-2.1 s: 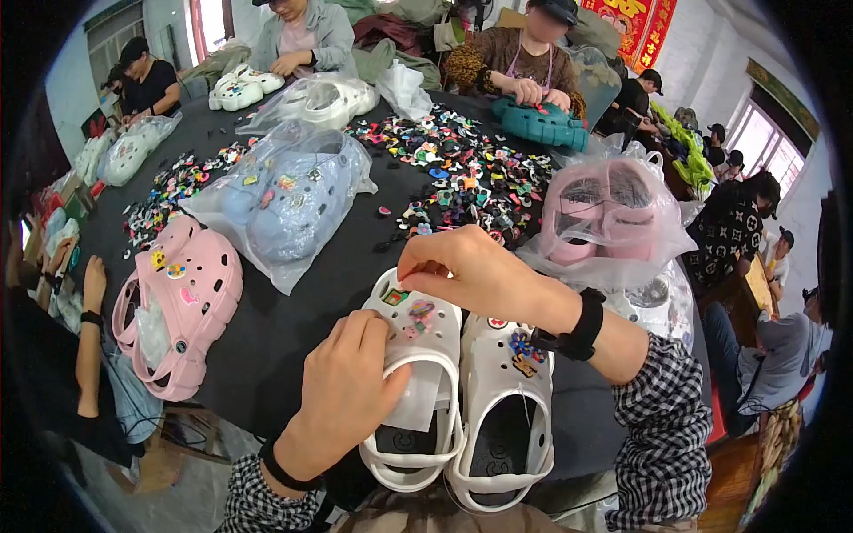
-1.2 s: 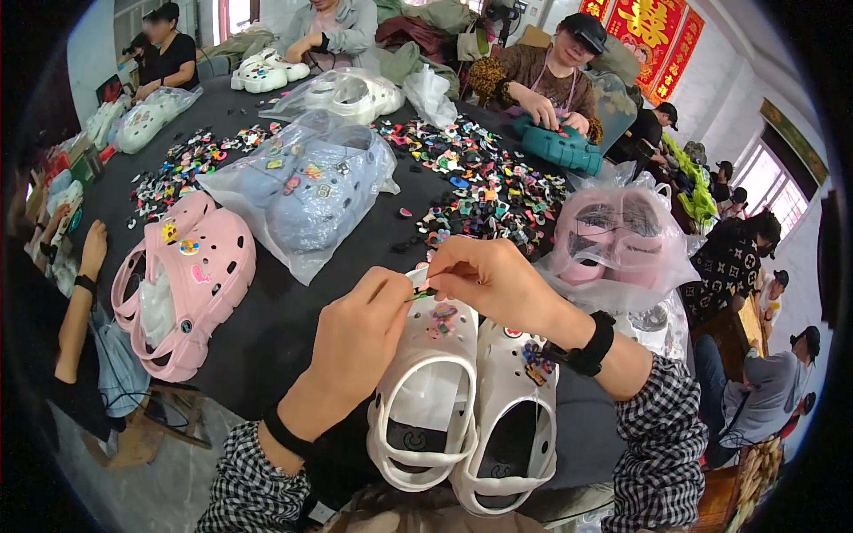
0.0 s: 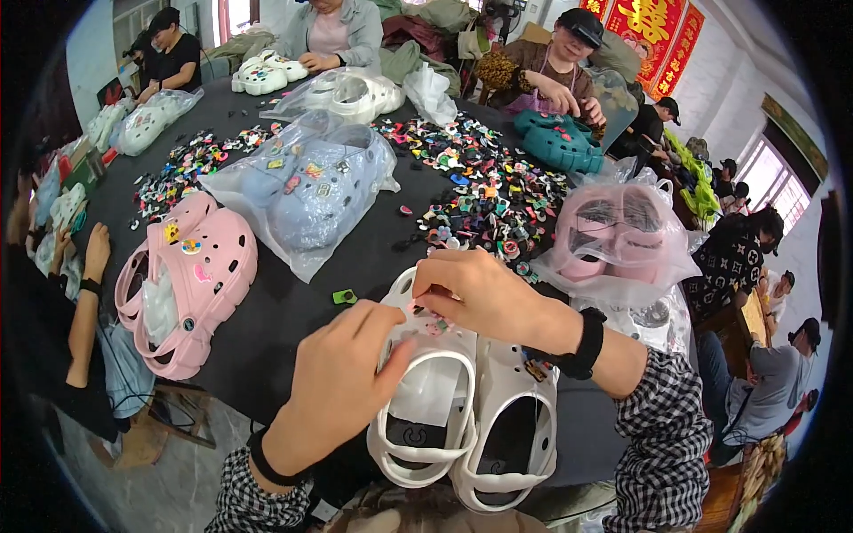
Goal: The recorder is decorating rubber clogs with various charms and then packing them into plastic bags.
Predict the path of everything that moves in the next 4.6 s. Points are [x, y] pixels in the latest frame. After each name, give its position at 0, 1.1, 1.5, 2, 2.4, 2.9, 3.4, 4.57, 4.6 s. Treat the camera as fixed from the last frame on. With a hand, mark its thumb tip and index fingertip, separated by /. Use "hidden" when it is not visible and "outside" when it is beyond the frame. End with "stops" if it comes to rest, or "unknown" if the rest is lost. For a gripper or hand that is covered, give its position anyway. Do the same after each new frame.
green rectangular charm: [344, 297] [344, 297] [344, 297] [344, 297] [355, 294] [414, 311] [415, 316] [407, 338] [408, 337]
left hand: [403, 348]/[392, 324] [413, 366]/[403, 354] [427, 377]/[406, 362] [430, 378]/[412, 361] [424, 381]/[409, 357] [417, 374]/[403, 355] [413, 376]/[400, 354] [406, 371]/[401, 347] [406, 372]/[401, 348]
right hand: [429, 301]/[427, 294] [420, 315]/[420, 305] [452, 274]/[449, 261] [351, 299]/[345, 289] [371, 303]/[358, 295] [428, 314]/[424, 307] [431, 312]/[432, 305] [436, 342]/[434, 330] [438, 341]/[435, 329]

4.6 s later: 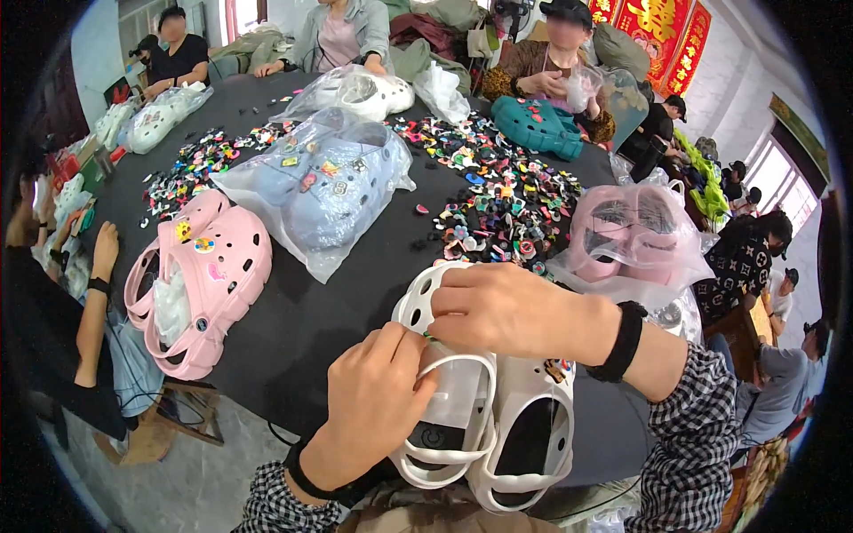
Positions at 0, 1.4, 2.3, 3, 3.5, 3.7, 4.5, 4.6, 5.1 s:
green rectangular charm: [431, 337] hidden hidden hidden [434, 315] stops
left hand: [426, 371]/[422, 348] [422, 367]/[417, 338] [435, 364]/[427, 338] [427, 357]/[423, 294] [430, 369]/[425, 305] [430, 370]/[427, 308] [432, 368]/[429, 313] stops
right hand: [459, 341]/[457, 329] [448, 325]/[444, 316] [468, 352]/[455, 316] [467, 339]/[441, 310] [469, 349]/[456, 313] [468, 349]/[458, 313] [469, 353]/[461, 323] [474, 351]/[465, 324] [472, 355]/[458, 318]

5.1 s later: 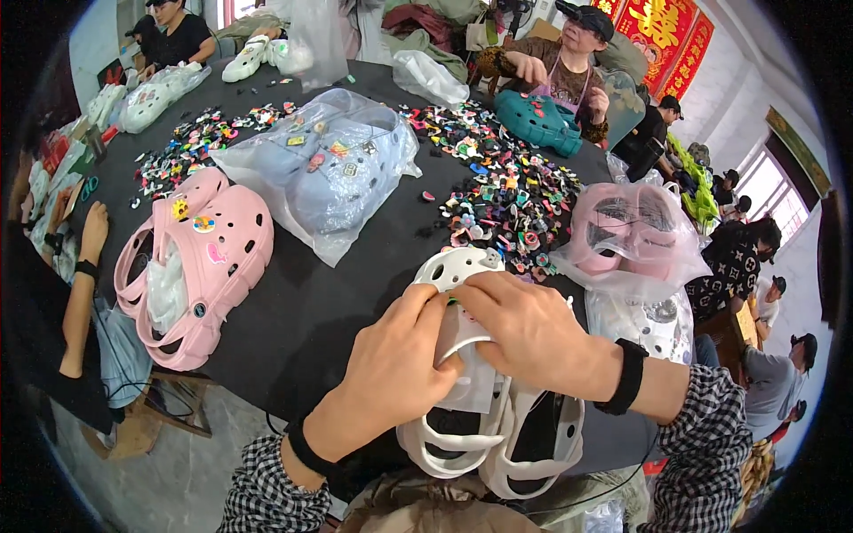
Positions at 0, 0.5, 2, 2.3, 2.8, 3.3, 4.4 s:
left hand: [447, 356]/[440, 303] [448, 349]/[445, 305] [433, 374]/[443, 312] [432, 358]/[439, 304] [431, 322]/[435, 301] [426, 313]/[411, 312] [434, 369]/[443, 332]
right hand: [483, 343]/[470, 305] [482, 323]/[468, 307] [521, 221]/[516, 211] [549, 208]/[542, 203] [537, 245]/[529, 229] [561, 250]/[558, 247] [551, 266]/[551, 255]

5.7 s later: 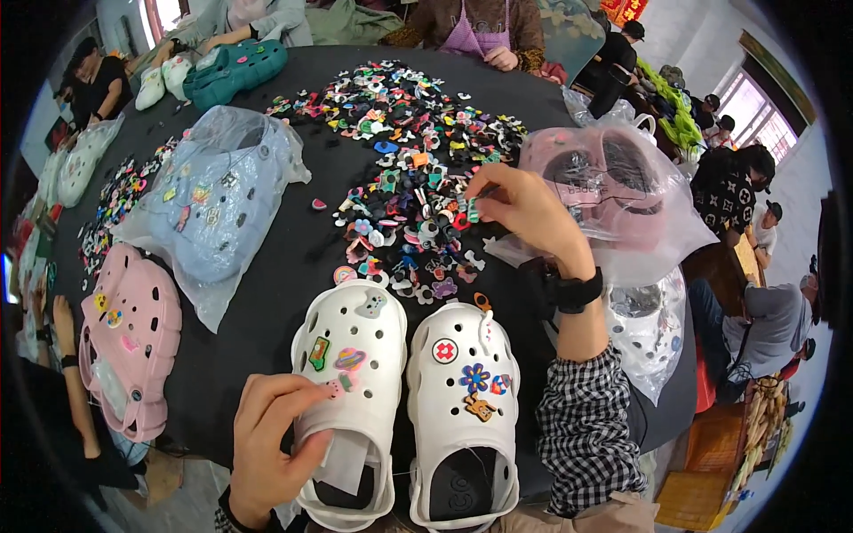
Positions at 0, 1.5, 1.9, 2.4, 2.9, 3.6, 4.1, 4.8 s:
teal and white charm: [473, 211] [541, 151] [538, 154] [544, 148] hidden hidden hidden hidden
green and black charm: hidden hidden hidden hidden hidden [470, 183] [450, 190] [387, 297]
left hand: [323, 435]/[323, 393] [331, 436]/[332, 382] [325, 432]/[334, 390] [319, 435]/[334, 400] [322, 439]/[323, 395] [329, 443]/[325, 395] [332, 450]/[319, 409] [335, 446]/[323, 407]
right hand: [480, 205]/[473, 194] [551, 153]/[533, 126] [545, 158]/[529, 127] [550, 152]/[535, 123] [489, 202]/[488, 187] [480, 196]/[458, 158] [469, 193]/[450, 183] [415, 312]/[390, 283]

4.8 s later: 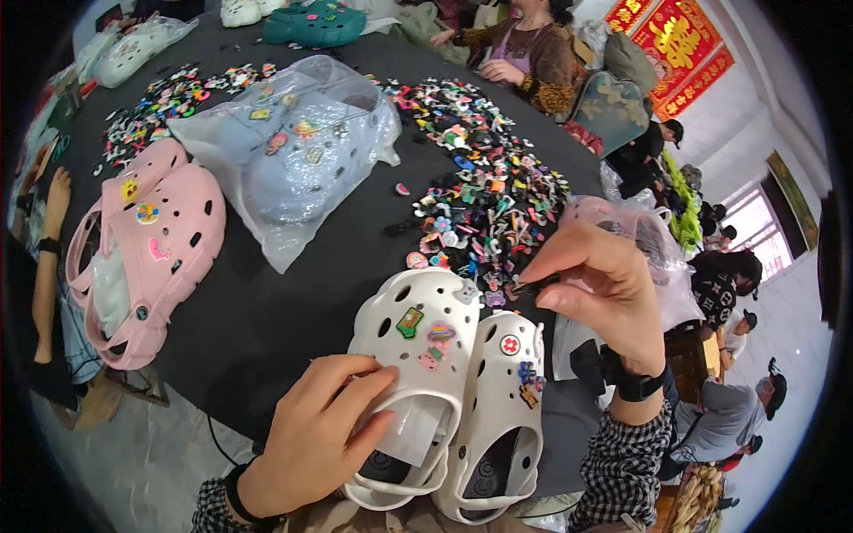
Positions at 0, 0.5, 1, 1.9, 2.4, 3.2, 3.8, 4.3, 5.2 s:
white rubber clog (left shoe): [412, 378] [412, 378] [412, 378] [412, 378] [412, 378] [404, 392] [396, 393] stops
green and black charm: [520, 284] [567, 206] hidden hidden hidden [397, 329] [393, 351] [402, 356] [397, 358]
left hand: [382, 421]/[387, 378] [367, 416]/[386, 376] [370, 411]/[392, 370] [356, 410]/[389, 359] [359, 408]/[396, 361] [375, 407]/[401, 364] [387, 410]/[371, 367] [391, 410]/[375, 371] [389, 398]/[380, 358]
right hand: [538, 300]/[529, 274] [575, 217]/[574, 205] [520, 211]/[518, 204] [506, 231]/[502, 223] [526, 237]/[524, 230] [421, 331]/[413, 309] [418, 363]/[418, 351] [432, 356]/[424, 342] [419, 353]/[424, 345]

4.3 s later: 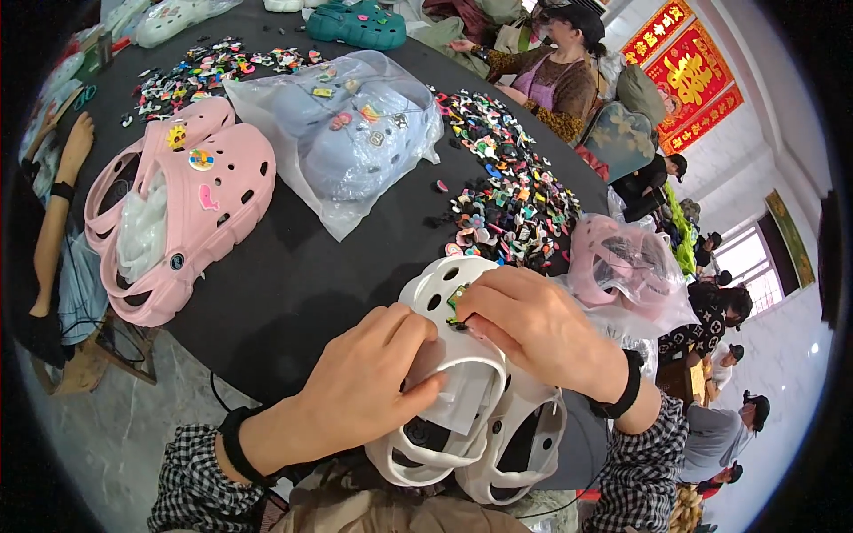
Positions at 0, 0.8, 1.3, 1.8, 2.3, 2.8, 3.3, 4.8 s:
left hand: [435, 380]/[425, 340] [433, 369]/[431, 327] [427, 366]/[434, 321] [428, 370]/[435, 324] [428, 369]/[432, 330] [427, 370]/[438, 324] [428, 378]/[448, 324] [421, 329]/[444, 318]
right hand: [480, 328]/[476, 312] [465, 327]/[471, 318] [472, 352]/[457, 322] [471, 352]/[466, 320] [464, 355]/[459, 334] [465, 354]/[462, 323] [485, 381]/[511, 331] [480, 383]/[493, 332]

